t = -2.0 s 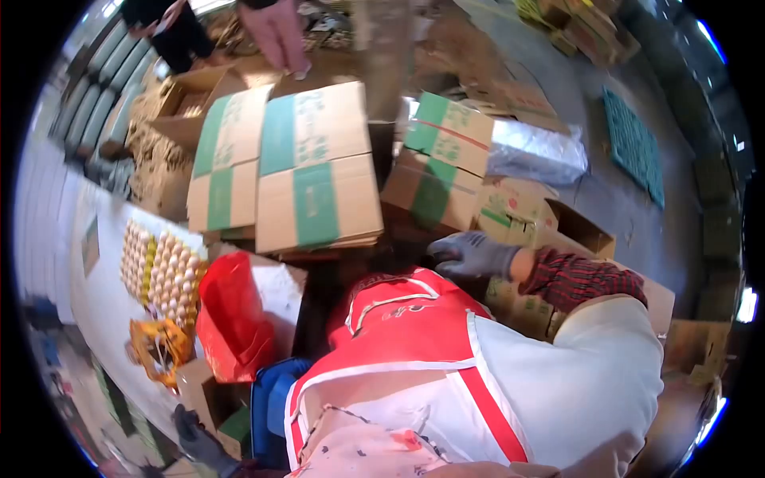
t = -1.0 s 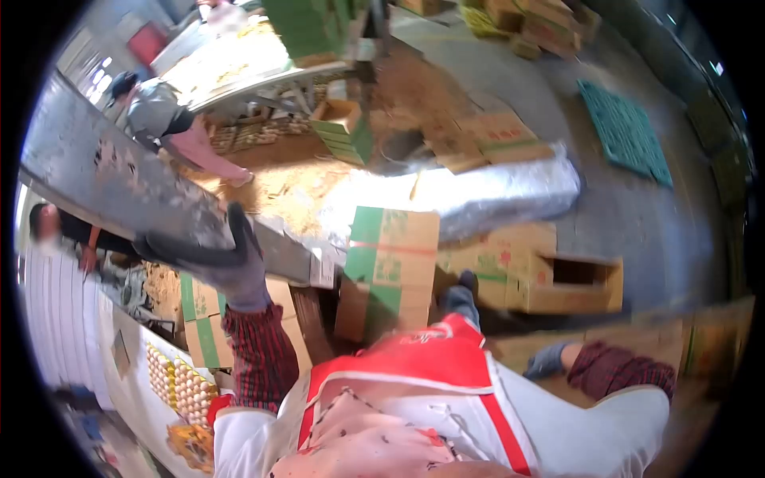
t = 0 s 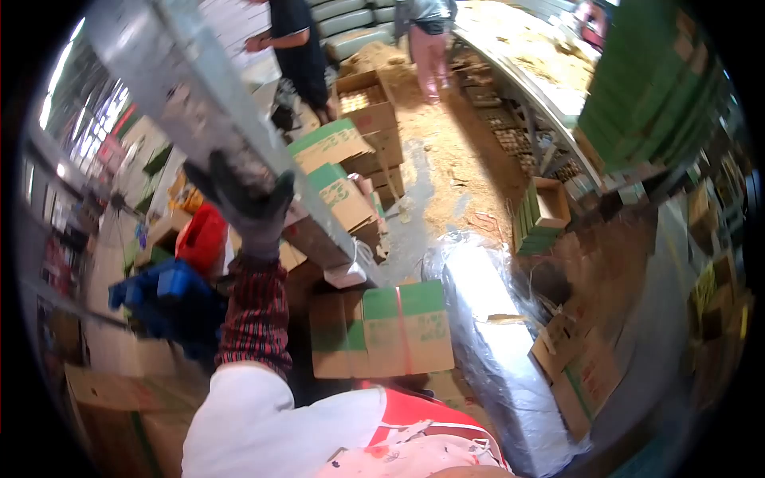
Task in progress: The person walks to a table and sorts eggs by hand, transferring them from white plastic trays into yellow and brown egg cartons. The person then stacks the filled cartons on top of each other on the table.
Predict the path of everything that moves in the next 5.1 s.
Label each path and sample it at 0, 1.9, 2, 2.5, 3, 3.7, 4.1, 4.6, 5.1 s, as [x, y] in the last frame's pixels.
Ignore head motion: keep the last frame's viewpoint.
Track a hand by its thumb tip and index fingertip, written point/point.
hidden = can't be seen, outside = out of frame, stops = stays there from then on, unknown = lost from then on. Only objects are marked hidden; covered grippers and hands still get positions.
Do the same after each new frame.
left hand: [295, 177]/[224, 151] [562, 256]/[551, 230] [561, 250]/[549, 225] [573, 248]/[560, 231] [599, 240]/[585, 237] [660, 199]/[654, 198] [711, 200]/[709, 200] [711, 163]/[708, 162] [702, 130]/[699, 129]
right hand: [454, 326]/[451, 324] [577, 337]/[574, 336] [572, 327]/[569, 328] [581, 316]/[579, 316] [633, 336]/[627, 341] [690, 253]/[686, 259] [706, 269]/[703, 274] [715, 183]/[715, 185] [703, 165]/[703, 167]

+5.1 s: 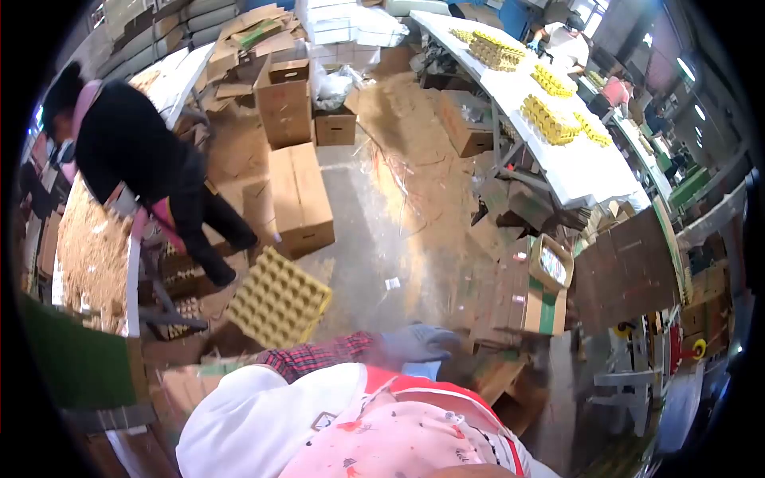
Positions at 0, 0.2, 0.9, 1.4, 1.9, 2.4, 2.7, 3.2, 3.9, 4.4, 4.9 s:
handful of eggs: hidden hidden hidden hidden [479, 36] [482, 39] [491, 39] [496, 42] [491, 37] hidden hidden
left hand: [442, 353]/[449, 333] [401, 276]/[395, 267] [415, 84]/[410, 86] [428, 40]/[427, 41] [472, 37]/[478, 36] [482, 35]/[483, 36] [483, 30]/[486, 33] [485, 35]/[486, 37] [485, 32]/[488, 32] [494, 36]/[497, 34] [501, 38]/[505, 40]
right hand: [470, 391]/[468, 393] [493, 315]/[491, 317] [461, 112]/[460, 115] [450, 38]/[451, 39] [473, 37]/[477, 36] [479, 39]/[482, 39] [489, 37]/[492, 40] [493, 41]/[497, 43] [490, 35]/[491, 35] [493, 34]/[497, 34] [509, 41]/[511, 43]

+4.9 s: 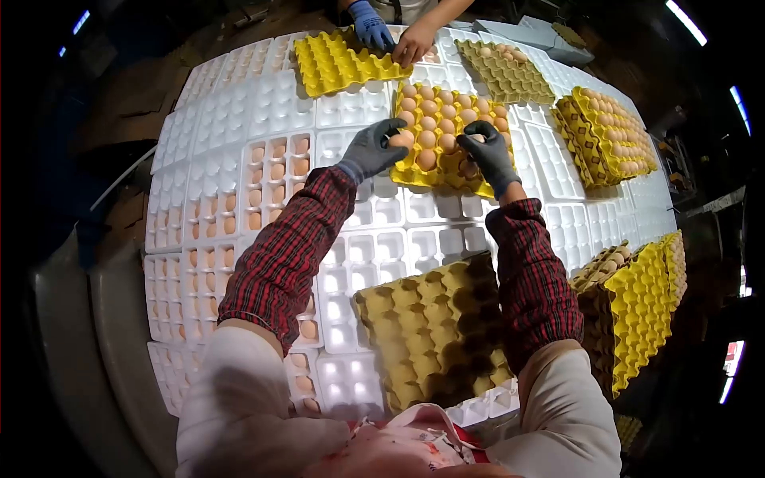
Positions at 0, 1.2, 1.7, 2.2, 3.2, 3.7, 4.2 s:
handful of eggs: [400, 140] [261, 160] [195, 192] hidden hidden hidden hidden
handful of eggs: [472, 149] [350, 141] [228, 168] [204, 177] hidden hidden hidden
handful of eggs: hidden hidden hidden hidden [487, 161] [468, 138] [348, 141]
handful of eggs: hidden hidden hidden hidden [512, 159] [506, 147] [490, 142]
left hand: [405, 149]/[404, 131] [244, 147]/[272, 138] [208, 184]/[199, 173] [209, 158]/[201, 149] [486, 162]/[488, 151] [478, 148]/[476, 133] [340, 126]/[355, 121]
right hand: [460, 139]/[462, 134] [356, 140]/[344, 128] [225, 177]/[217, 165] [229, 227]/[222, 198] [511, 164]/[513, 155] [500, 148]/[503, 133] [495, 148]/[496, 136]

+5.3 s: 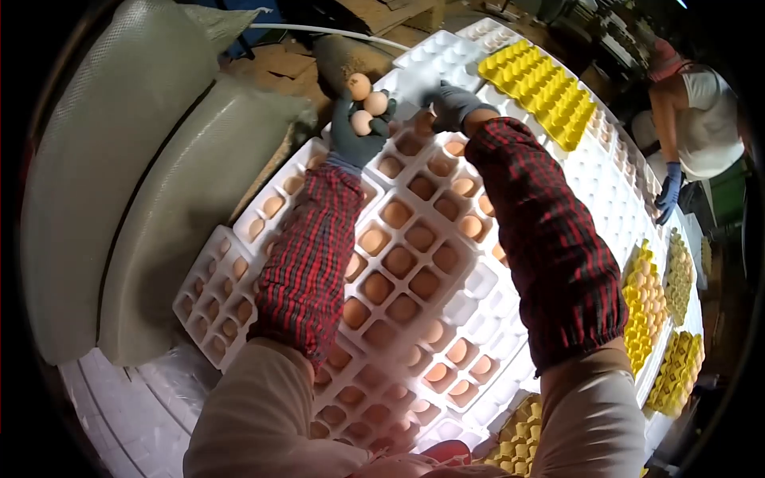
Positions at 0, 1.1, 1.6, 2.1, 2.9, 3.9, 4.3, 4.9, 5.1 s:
yellow egg tray: [538, 93] [538, 93] [543, 90] [644, 193] hidden outside outside outside outside
stained brown egg: [357, 86] [455, 181] [556, 388] outside hidden hidden outside outside outside
handful of eggs: [368, 112] [384, 80] hidden hidden hidden hidden hidden hidden hidden
left hand: [344, 90]/[370, 87] [410, 62]/[395, 51] [530, 113]/[547, 102] [616, 263]/[631, 255] unknown
right hand: [430, 124]/[424, 104] [455, 191]/[467, 166] [499, 213]/[514, 191] outside unknown

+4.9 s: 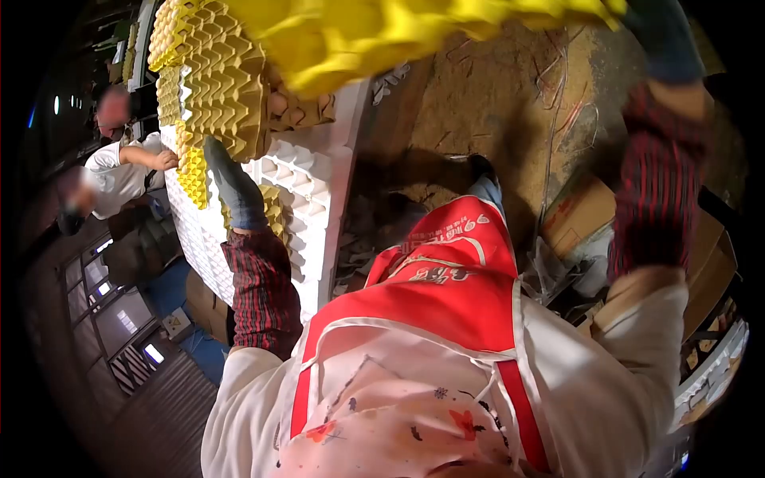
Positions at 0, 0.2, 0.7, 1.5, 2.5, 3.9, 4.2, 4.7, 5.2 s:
brown pulp egg tray: [273, 213] [273, 213] [273, 213] [273, 213] [243, 52] [232, 248] [232, 248] hidden hidden
yellow egg tray: [418, 30] [569, 84] [383, 131] hidden hidden hidden hidden hidden hidden
stack of empty brown trays: [221, 84] [229, 68] [233, 79] [234, 68] [222, 82] [233, 252] [233, 252] hidden hidden
brown tray full of eggs: [285, 105] [285, 105] [285, 105] hidden hidden [255, 67] [251, 67] [241, 220] [272, 200]
stained brown egg: [581, 88] [616, 118] hidden hidden hidden hidden hidden hidden hidden
left hand: [222, 153]/[212, 135] [238, 147]/[224, 130] [258, 144]/[232, 137] [288, 270]/[273, 268] [177, 119]/[182, 105] [181, 110]/[191, 113] [178, 106]/[191, 108] [222, 282]/[229, 282] [241, 271]/[248, 258]
right hand: [635, 29]/[620, 4] [630, 129]/[626, 111] [398, 142]/[407, 139] [366, 245]/[366, 240] [208, 131]/[227, 93] [263, 45]/[276, 42] [248, 58]/[265, 54] [210, 203]/[212, 178] [250, 172]/[236, 161]

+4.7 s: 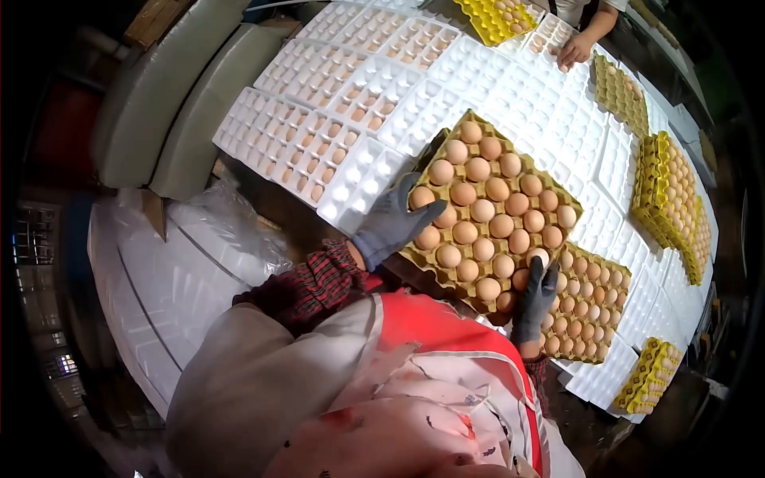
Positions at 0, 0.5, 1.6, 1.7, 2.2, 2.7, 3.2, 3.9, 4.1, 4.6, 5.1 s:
brown tray full of eggs: [488, 215] [478, 220] [491, 217] [491, 217] [491, 217] [491, 217] [491, 217] [484, 208] [487, 219] [493, 198] [503, 193]
handful of eggs: hidden hidden [411, 185] [409, 178] [424, 160] [450, 162] [371, 79] hidden hidden hidden hidden
handful of eggs: hidden hidden [468, 205] [490, 204] [479, 187] [494, 127] [397, 82] hidden hidden hidden hidden
left hand: [446, 209]/[425, 178] [425, 174]/[430, 174] [417, 197]/[425, 181] [420, 185]/[428, 177] [426, 174]/[445, 158] [442, 178]/[448, 161] [375, 81]/[373, 72] [444, 60]/[448, 49] [516, 72]/[515, 65] [538, 60]/[534, 52] [464, 212]/[478, 204]
right hand: [541, 266]/[555, 257] [524, 252]/[542, 235] [462, 212]/[474, 196] [484, 208]/[493, 193] [465, 199]/[470, 183] [487, 129]/[489, 120] [397, 82]/[391, 71] [524, 147]/[544, 136] [518, 196]/[547, 183] [517, 193]/[548, 183] [536, 265]/[554, 252]

